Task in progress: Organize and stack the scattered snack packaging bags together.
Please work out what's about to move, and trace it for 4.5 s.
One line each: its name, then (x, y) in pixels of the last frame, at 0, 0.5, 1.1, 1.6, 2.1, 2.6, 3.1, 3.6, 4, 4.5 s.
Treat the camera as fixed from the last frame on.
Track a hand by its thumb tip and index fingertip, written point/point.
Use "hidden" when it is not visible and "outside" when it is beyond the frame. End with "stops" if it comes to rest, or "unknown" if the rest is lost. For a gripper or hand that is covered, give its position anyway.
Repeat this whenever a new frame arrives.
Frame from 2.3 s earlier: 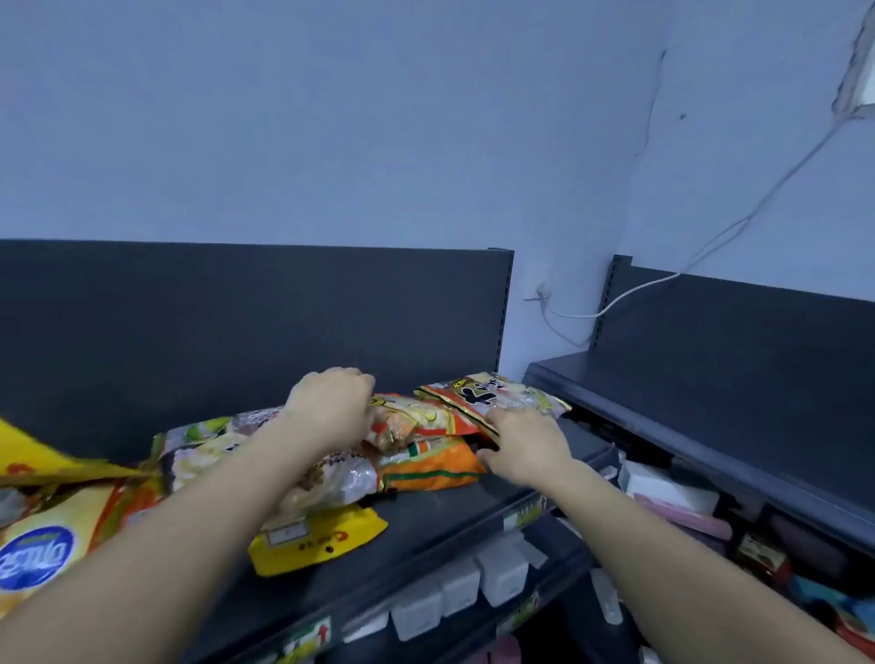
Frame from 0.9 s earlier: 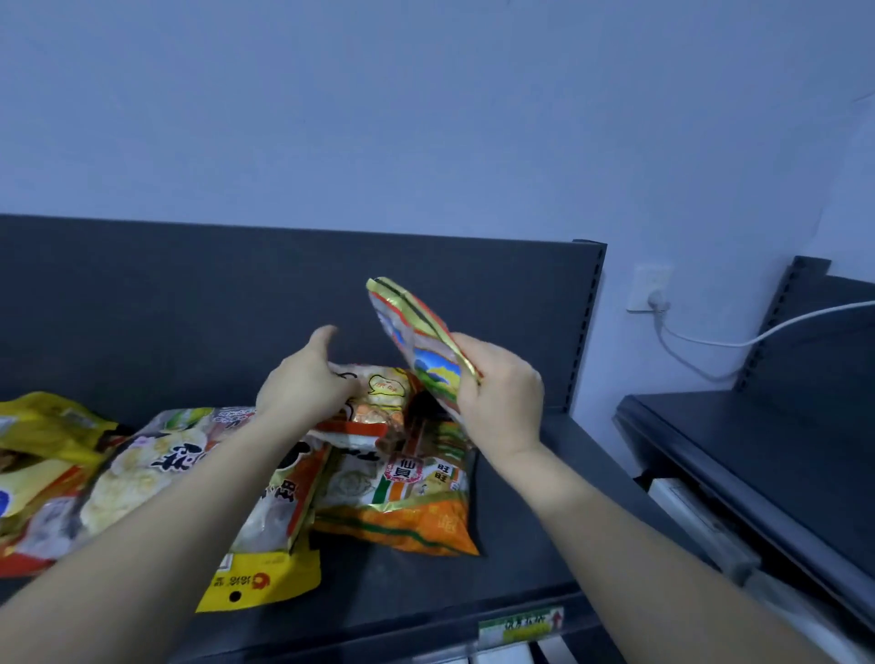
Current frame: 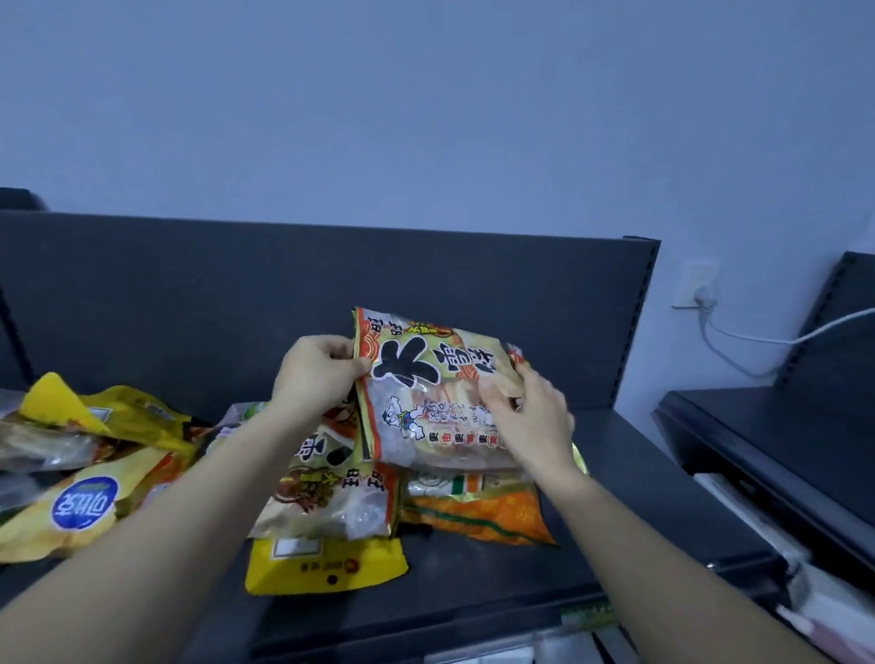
large snow rice cracker bag: (437, 390) (258, 383) outside hidden hidden outside outside outside outside outside
small red snack bag with yellow cartoon face: (250, 359) (88, 327) outside outside outside outside outside outside outside outside
left hand: (367, 356)/(368, 369) (157, 326)/(166, 361) outside outside outside outside outside outside outside outside
right hand: (483, 373)/(509, 366) (368, 381)/(385, 380) (104, 396)/(138, 385) outside outside outside outside outside outside outside

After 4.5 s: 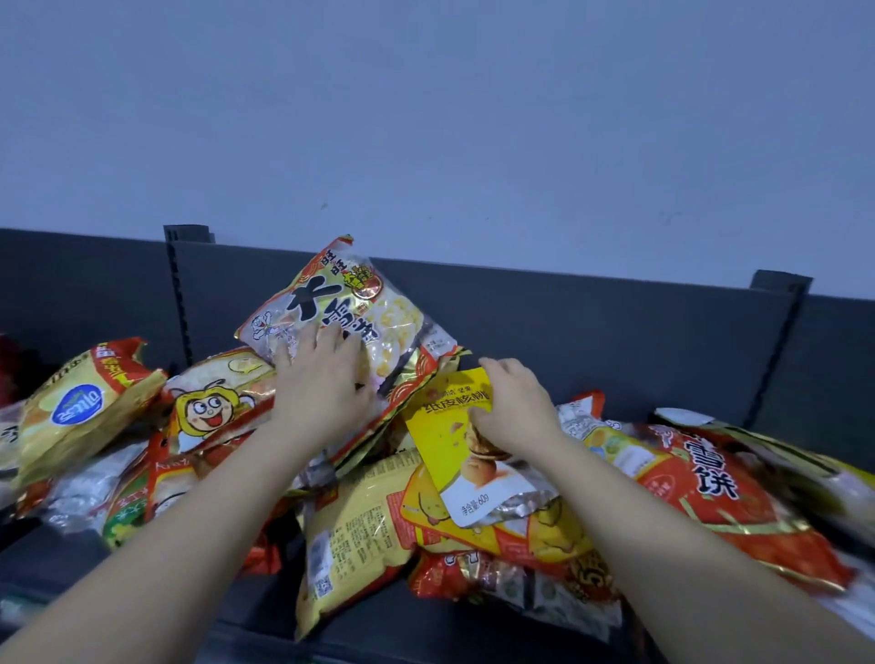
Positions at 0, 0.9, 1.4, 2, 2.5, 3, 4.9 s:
large snow rice cracker bag: (349, 322) (517, 360) stops
large snow rice cracker bag: outside outside outside outside outside outside (594, 336)
orange and white senbei cracker bag: outside outside outside outside outside outside (778, 322)
left hand: (377, 379)/(361, 344) (825, 452)/(812, 420) outside outside outside outside (554, 324)/(494, 319)
right hand: (465, 401)/(482, 352) outside outside outside outside outside (827, 360)/outside

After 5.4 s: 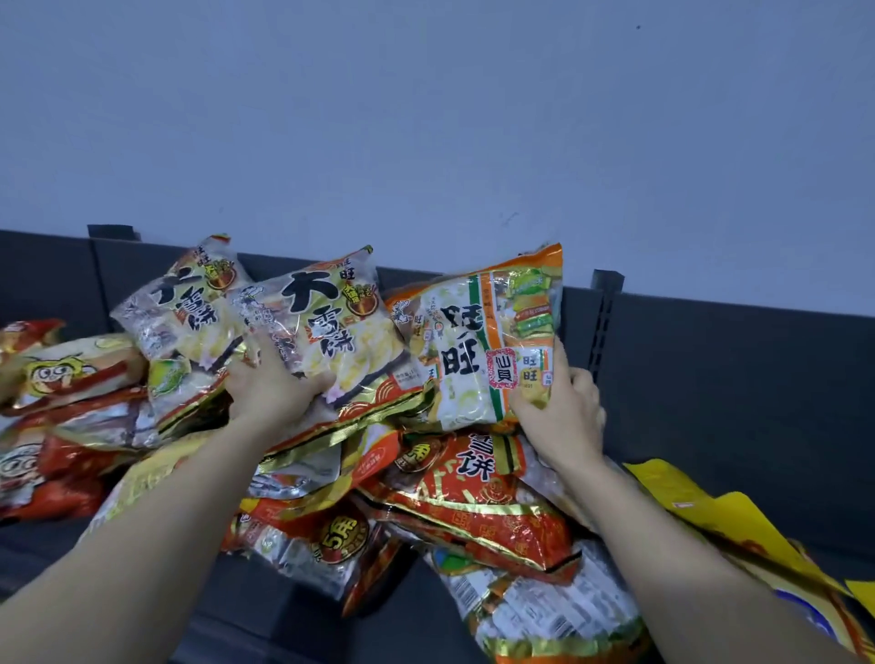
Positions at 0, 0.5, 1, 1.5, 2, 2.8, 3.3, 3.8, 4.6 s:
large snow rice cracker bag: (185, 318) (185, 318) (185, 318) (140, 414) (162, 405) (170, 304) (188, 328) (171, 330) (152, 356)
large snow rice cracker bag: (325, 342) (343, 343) (339, 345) (324, 358) (298, 361) (284, 264) (311, 327) stops
orange and white senbei cracker bag: (479, 342) (496, 350) (496, 350) (503, 349) (500, 358) stops
left hand: (334, 368)/(256, 324) (353, 373)/(309, 339) (348, 375)/(304, 330) (257, 414)/(240, 397) (219, 414)/(170, 359) (105, 288)/(98, 298) (196, 358)/(189, 337) (202, 351)/(194, 309) (161, 363)/(184, 338)
right hand: (508, 385)/(555, 335) (513, 413)/(577, 369) (506, 413)/(566, 357) (425, 398)/(437, 344) (343, 383)/(384, 369) (318, 317)/(349, 298) (330, 364)/(342, 326) (316, 375)/(340, 337) (203, 380)/(231, 335)

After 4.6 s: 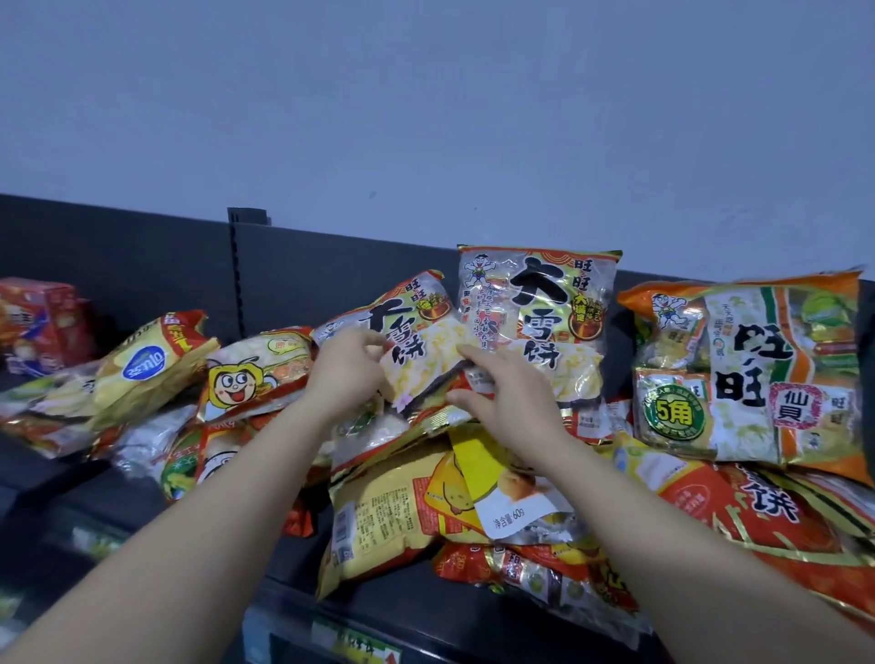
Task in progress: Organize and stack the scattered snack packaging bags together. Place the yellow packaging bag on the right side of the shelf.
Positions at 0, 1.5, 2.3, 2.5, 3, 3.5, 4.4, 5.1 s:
large snow rice cracker bag: (399, 363) (295, 335) (303, 343) (320, 349) (305, 341) (305, 341) hidden hidden
left hand: (376, 368)/(389, 339) (293, 313)/(251, 316) (309, 320)/(295, 304) (339, 328)/(333, 306) (501, 363)/(501, 332) (847, 475)/(822, 425) outside outside
right hand: (443, 391)/(457, 339) (378, 345)/(386, 320) (389, 363)/(400, 336) (414, 370)/(422, 342) (581, 391)/(585, 360) outside outside outside

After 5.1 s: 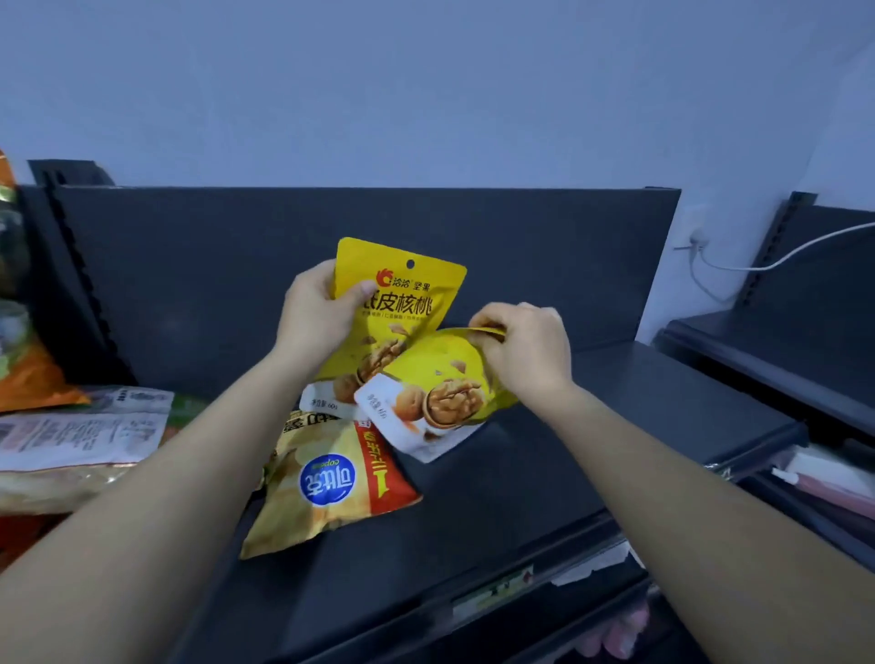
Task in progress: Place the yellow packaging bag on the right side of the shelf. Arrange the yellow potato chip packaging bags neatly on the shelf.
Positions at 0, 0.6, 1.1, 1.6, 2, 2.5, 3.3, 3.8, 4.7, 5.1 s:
yellow walnut pouch: (437, 390) (609, 368) (658, 323) (619, 348) (610, 359) (644, 354) (624, 362) stops
yellow walnut pouch: (387, 318) (492, 338) (556, 342) (599, 398) (607, 394) (618, 391) stops
yellow potato chip bag: (328, 479) (328, 479) (328, 479) (328, 479) (328, 479) (328, 479) (321, 468) (316, 453) (482, 402) (486, 395)
large snow rice cracker bag: (82, 445) (82, 445) (82, 445) (82, 445) (82, 445) (82, 445) (82, 445) (58, 463) (246, 424) (295, 347)
left hand: (372, 278)/(376, 276) (564, 333)/(568, 319) (612, 317)/(611, 304) (620, 359)/(564, 338) (596, 364)/(567, 358) (551, 395)/(520, 380) (285, 486)/(268, 464) (250, 547)/(246, 424) (317, 386)/(318, 361) (253, 302)/(269, 286)
right hand: (474, 330)/(468, 326) (608, 319)/(656, 255) (661, 356)/(661, 333) (629, 348)/(634, 360) (629, 347)/(633, 366) (618, 381)/(614, 364) (378, 469)/(383, 437) (332, 474)/(349, 404) (452, 406)/(447, 352) (323, 403)/(372, 342)

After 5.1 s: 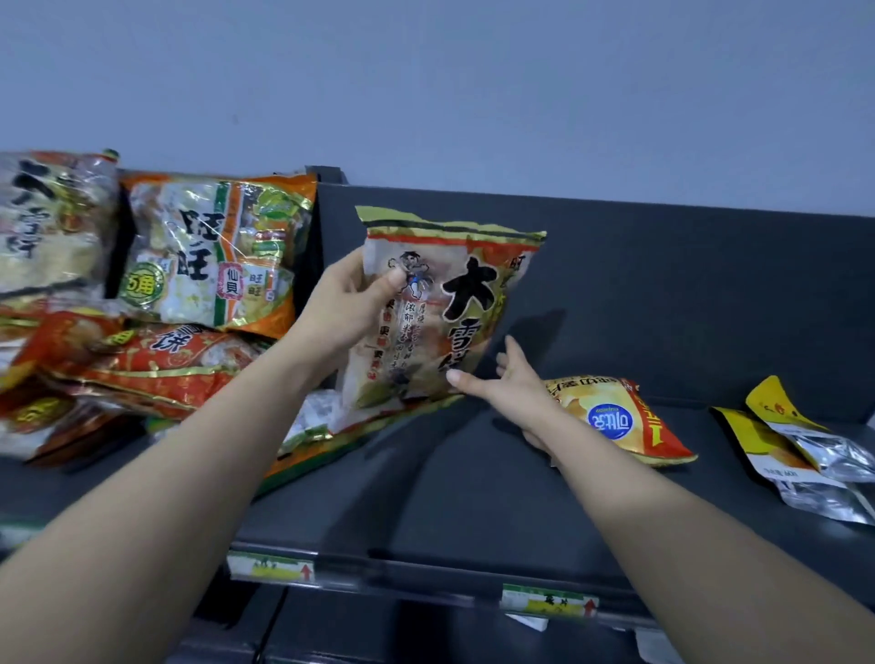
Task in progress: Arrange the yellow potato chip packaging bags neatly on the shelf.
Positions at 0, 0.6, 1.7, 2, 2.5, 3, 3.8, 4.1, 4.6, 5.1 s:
orange and white senbei cracker bag: (216, 253) hidden (123, 108) outside outside outside outside outside outside outside
large snow rice cracker bag: (431, 318) (285, 288) (152, 219) (9, 211) outside outside outside outside outside outside
left hand: (402, 271)/(415, 261) (140, 261)/(132, 243) outside outside outside outside outside outside outside outside
right hand: (439, 368)/(501, 334) (225, 289)/(261, 292) (71, 173)/(131, 186) outside outside outside outside outside outside outside

